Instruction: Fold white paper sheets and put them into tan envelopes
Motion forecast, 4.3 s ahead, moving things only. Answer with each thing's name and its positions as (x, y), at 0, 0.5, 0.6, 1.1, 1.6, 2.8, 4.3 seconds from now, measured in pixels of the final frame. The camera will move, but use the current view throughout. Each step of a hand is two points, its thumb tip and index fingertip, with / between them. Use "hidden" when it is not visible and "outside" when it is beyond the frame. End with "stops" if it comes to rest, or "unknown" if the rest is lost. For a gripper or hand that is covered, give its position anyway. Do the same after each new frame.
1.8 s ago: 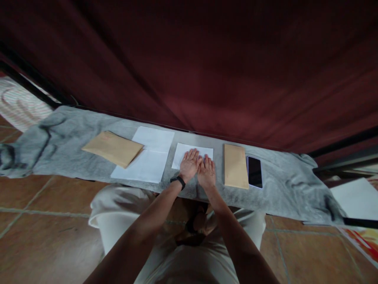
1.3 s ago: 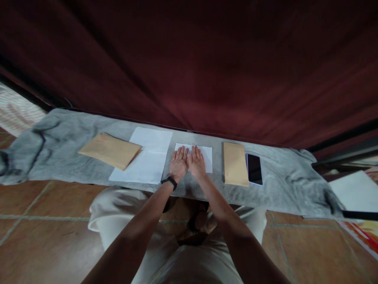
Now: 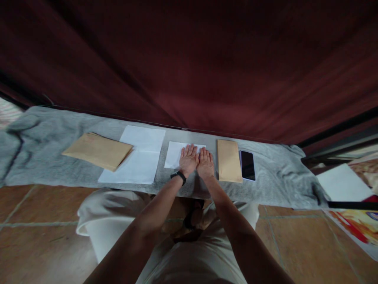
folded white paper sheet: (186, 156) (187, 157) (187, 156) (187, 156) (186, 157) hidden (191, 163)
left hand: (196, 155)/(195, 147) (180, 155)/(175, 146) (179, 156)/(174, 147) (178, 156)/(174, 147) (172, 160)/(169, 154) unknown
right hand: (198, 158)/(201, 150) (197, 158)/(203, 149) (196, 156)/(201, 148) (192, 156)/(196, 148) (198, 158)/(204, 150) (196, 174)/(194, 176) (192, 165)/(193, 156)

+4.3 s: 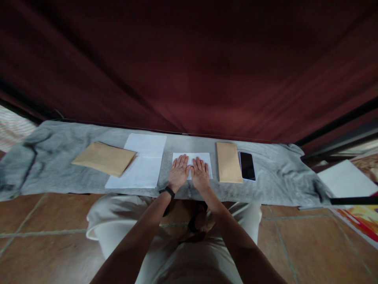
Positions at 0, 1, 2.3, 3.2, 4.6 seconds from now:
left hand: (189, 167)/(189, 158) (187, 167)/(184, 157) (180, 169)/(176, 160) unknown
right hand: (193, 168)/(193, 159) (200, 170)/(203, 160) (194, 166)/(195, 158) (194, 167)/(195, 158) (195, 163)/(201, 154)

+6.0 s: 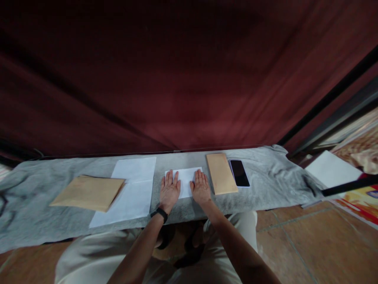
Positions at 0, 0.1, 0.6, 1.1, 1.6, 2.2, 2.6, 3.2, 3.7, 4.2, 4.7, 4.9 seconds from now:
left hand: (178, 182)/(177, 173) (179, 182)/(177, 173) (188, 185)/(188, 175) (189, 187)/(191, 177) (179, 190)/(178, 179) (179, 189)/(178, 178) (176, 192)/(172, 180) (174, 192)/(170, 182) (168, 187)/(165, 181) (168, 188)/(165, 183) (168, 187)/(166, 179) (183, 184)/(181, 175)
right hand: (192, 183)/(197, 172) (193, 184)/(198, 174) (195, 187)/(199, 177) (191, 184)/(192, 175) (192, 184)/(194, 175) (192, 183)/(194, 173) (195, 188)/(199, 177) (188, 195)/(188, 184) (188, 195)/(188, 184) (192, 191)/(196, 180) (187, 185)/(188, 175) (188, 184)/(188, 175)

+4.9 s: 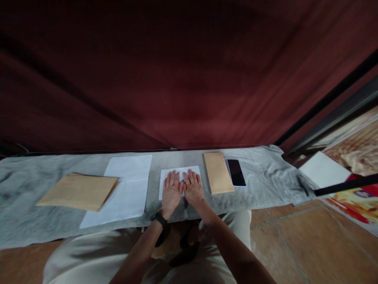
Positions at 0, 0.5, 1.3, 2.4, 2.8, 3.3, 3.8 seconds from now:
left hand: (179, 184)/(177, 174) (175, 182)/(169, 173) (169, 191)/(163, 181) (176, 185)/(174, 179) (169, 187)/(167, 175) (173, 184)/(172, 175) (185, 182)/(183, 172)
right hand: (184, 184)/(184, 174) (187, 177)/(194, 167) (187, 200)/(187, 187) (194, 182)/(186, 182) (193, 190)/(188, 187) (185, 189)/(184, 179) (188, 188)/(187, 178)

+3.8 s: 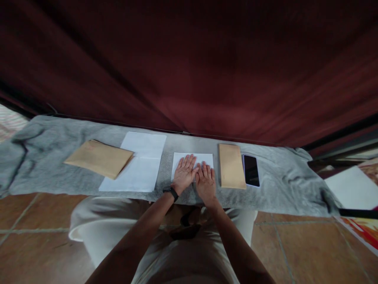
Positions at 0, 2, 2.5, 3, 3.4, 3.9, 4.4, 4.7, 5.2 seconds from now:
right hand: (198, 175)/(198, 165) (196, 189)/(202, 176) (200, 190)/(208, 178) (200, 189)/(204, 175) (199, 177)/(198, 163) (207, 170)/(205, 167) (206, 172)/(207, 164) (209, 192)/(200, 179) (209, 193)/(199, 182)

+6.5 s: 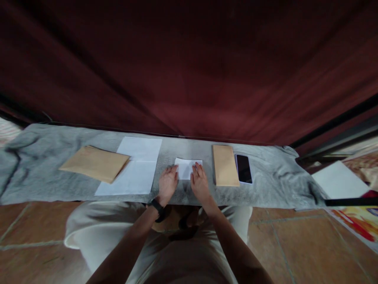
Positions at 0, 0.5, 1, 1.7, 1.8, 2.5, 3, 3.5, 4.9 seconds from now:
left hand: (176, 173)/(179, 167) (183, 172)/(185, 163) (187, 175)/(190, 163) (180, 173)/(178, 162) (179, 173)/(177, 162) (204, 175)/(205, 166) (193, 172)/(194, 162) (180, 175)/(178, 164) (195, 172)/(195, 162)
right hand: (193, 176)/(191, 166) (190, 175)/(192, 165) (185, 168)/(185, 161) (192, 172)/(197, 162) (193, 172)/(199, 163) (202, 178)/(203, 166) (202, 176)/(204, 167) (202, 176)/(204, 167) (203, 179)/(203, 168)

